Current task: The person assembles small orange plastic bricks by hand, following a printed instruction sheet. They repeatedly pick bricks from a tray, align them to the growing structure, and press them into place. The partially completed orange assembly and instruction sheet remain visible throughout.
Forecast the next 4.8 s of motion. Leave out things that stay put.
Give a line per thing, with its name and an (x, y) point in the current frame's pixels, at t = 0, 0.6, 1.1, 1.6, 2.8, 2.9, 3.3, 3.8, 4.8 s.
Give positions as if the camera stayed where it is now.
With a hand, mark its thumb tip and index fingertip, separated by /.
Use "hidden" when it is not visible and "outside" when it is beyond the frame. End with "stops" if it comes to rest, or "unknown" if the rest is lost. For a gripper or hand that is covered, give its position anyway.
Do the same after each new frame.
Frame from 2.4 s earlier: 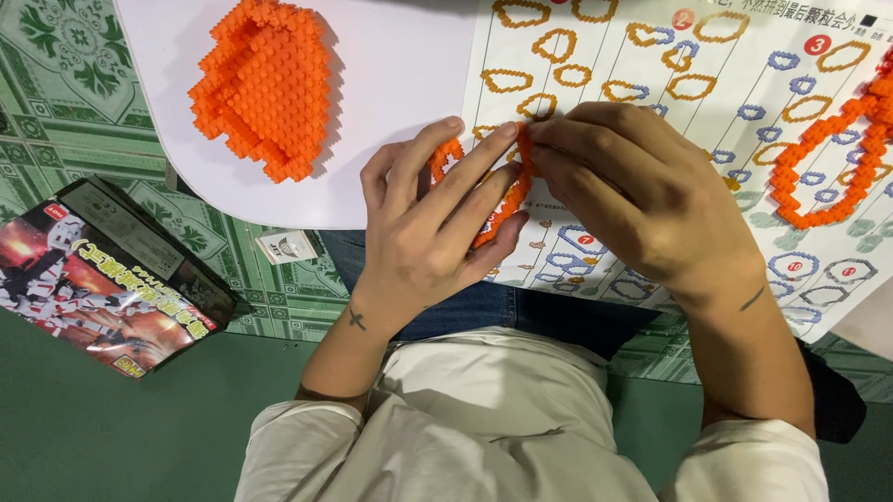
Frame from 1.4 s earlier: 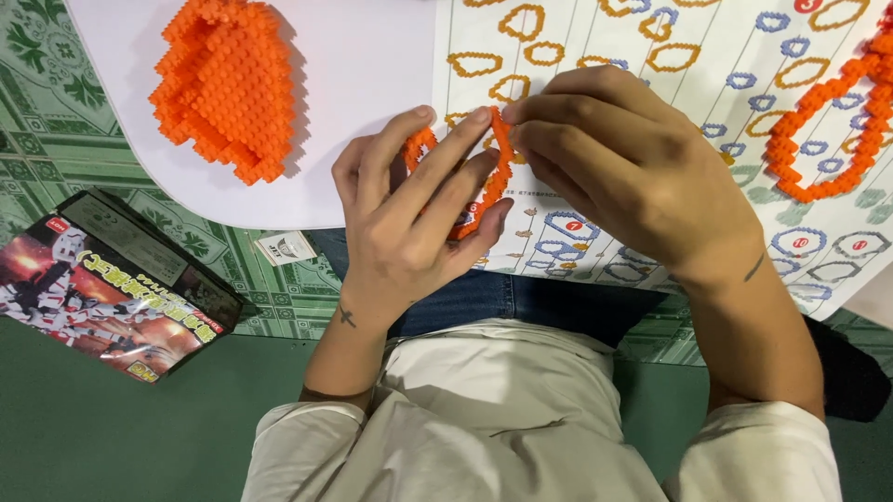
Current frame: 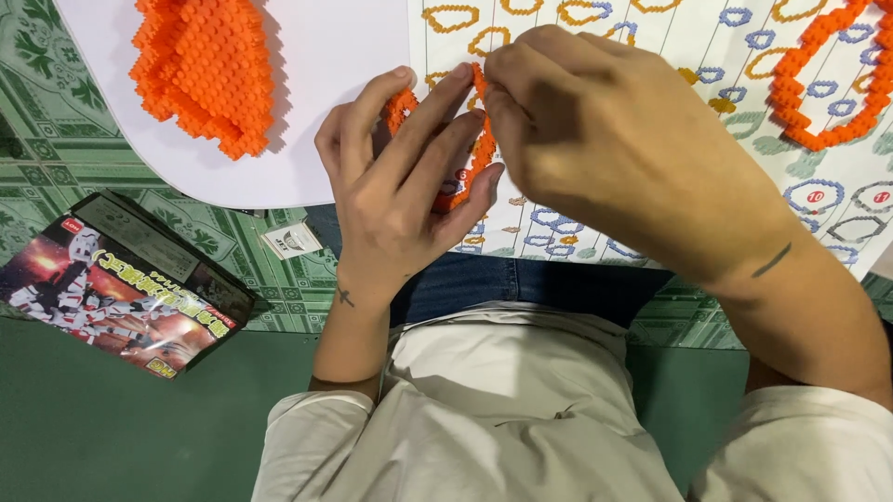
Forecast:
open loop of orange bricks: (446, 139) (480, 139) (506, 136) (537, 123) (530, 123) stops
left hand: (490, 150)/(475, 124) (519, 183)/(484, 114) (473, 172)/(446, 137) (479, 157)/(450, 99) (453, 134)/(450, 97) (452, 126)/(445, 96) (450, 111)/(439, 102) (455, 119)/(437, 102) (449, 148)/(455, 112)
right hand: (496, 85)/(520, 100) (530, 101)/(522, 85) (503, 178)/(519, 127) (526, 143)/(530, 92) (546, 167)/(550, 135) (549, 168)/(551, 139) (545, 160)/(554, 136) (694, 72)/(701, 75) (696, 107)/(734, 59)

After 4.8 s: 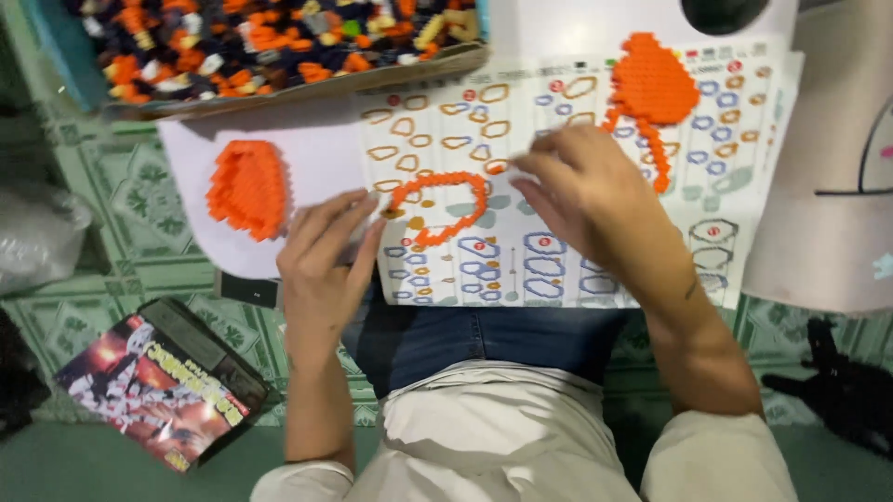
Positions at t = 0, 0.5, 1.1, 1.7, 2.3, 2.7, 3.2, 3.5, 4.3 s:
left hand: (376, 219)/(373, 198) (190, 52)/(155, 16) outside outside outside outside (66, 19)/(70, 2) (191, 48)/(155, 1) (136, 17)/(121, 21)
right hand: (513, 185)/(516, 158) (523, 231)/(509, 216) outside outside outside (167, 84)/(123, 49) outside outside outside

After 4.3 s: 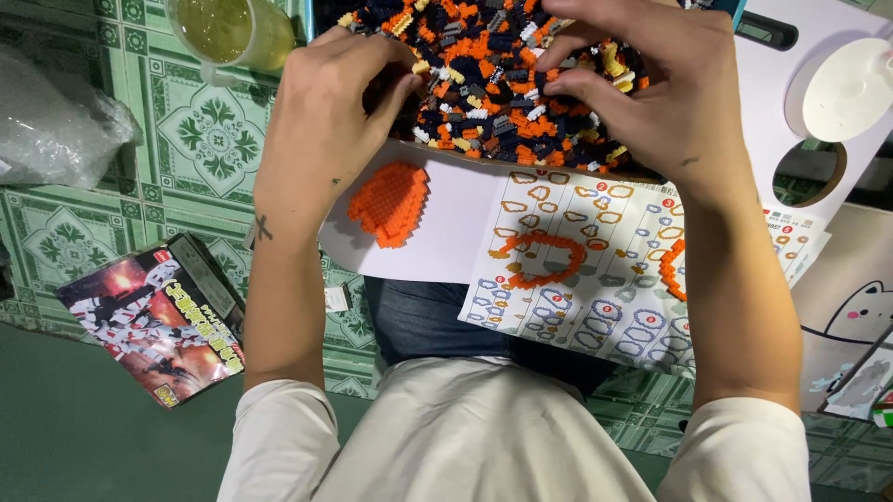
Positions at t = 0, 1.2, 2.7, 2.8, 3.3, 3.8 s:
left hand: (418, 71)/(405, 71) (511, 254)/(505, 255) (508, 261)/(506, 262) stops
right hand: (543, 68)/(548, 8) (585, 284)/(593, 287) (593, 284)/(595, 288) (593, 283)/(594, 288) (524, 272)/(526, 276) (514, 266)/(518, 272)

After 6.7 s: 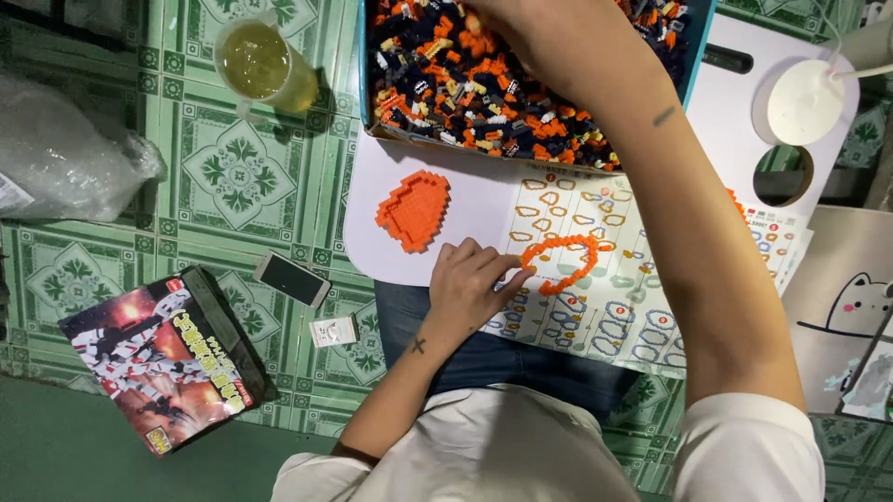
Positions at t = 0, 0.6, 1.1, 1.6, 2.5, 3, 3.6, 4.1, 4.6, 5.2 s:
left hand: (532, 268)/(517, 263) (520, 282)/(517, 271) outside (559, 86)/(541, 123) (568, 120)/(547, 114) (557, 125)/(536, 136) (515, 220)/(525, 204) (523, 273)/(528, 272) (524, 272)/(529, 260) (526, 268)/(528, 263)
right hand: (500, 25)/(476, 6) (569, 1)/outside (549, 53)/(538, 28) outside outside unknown

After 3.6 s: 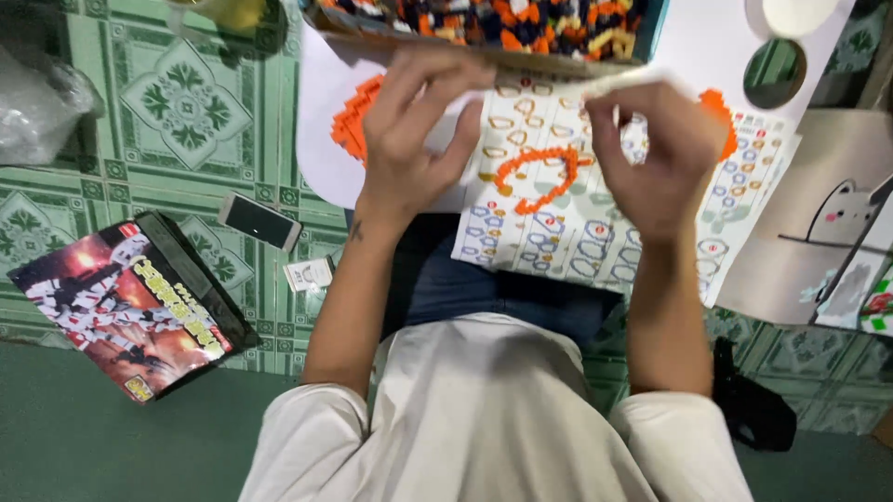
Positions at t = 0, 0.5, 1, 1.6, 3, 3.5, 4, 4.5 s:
small orange brick: hidden hidden (554, 216) (562, 210) (510, 179) stops
left hand: (479, 97)/(490, 78) (498, 186)/(502, 184) (499, 186)/(503, 171) stops
right hand: (595, 101)/(593, 109) (571, 218)/(567, 212) (570, 217)/(565, 210) (568, 216)/(566, 208) (523, 181)/(515, 177) stops

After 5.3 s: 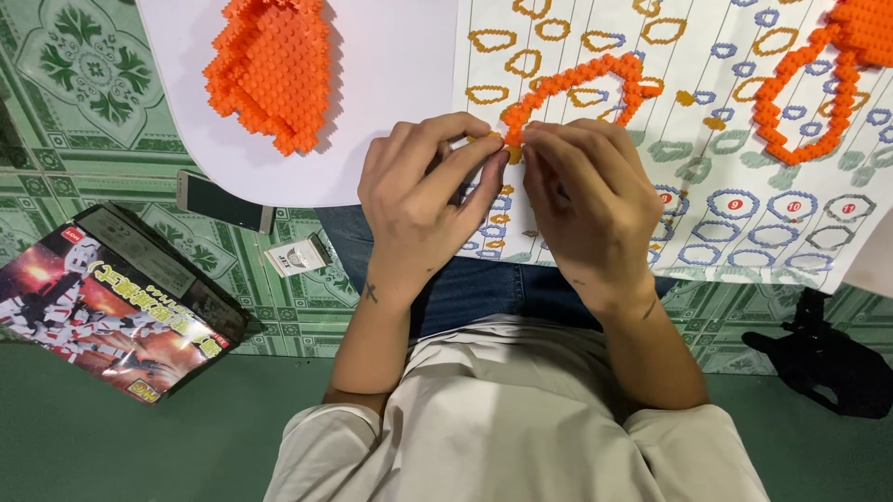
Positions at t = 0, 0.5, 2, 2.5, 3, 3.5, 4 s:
small orange brick: (513, 141) (514, 137) (517, 135) (525, 140) (530, 139) (530, 132) (526, 120)
left hand: (498, 147)/(502, 142) (499, 147)/(506, 139) (510, 154)/(518, 128) (502, 149)/(525, 131) (492, 153)/(527, 132) (493, 152)/(525, 126) (491, 140)/(523, 112)
right hand: (532, 143)/(522, 134) (534, 142)/(524, 138) (547, 157)/(528, 138) (558, 162)/(536, 142) (558, 163)/(538, 140) (559, 149)/(534, 133) (560, 140)/(533, 128)

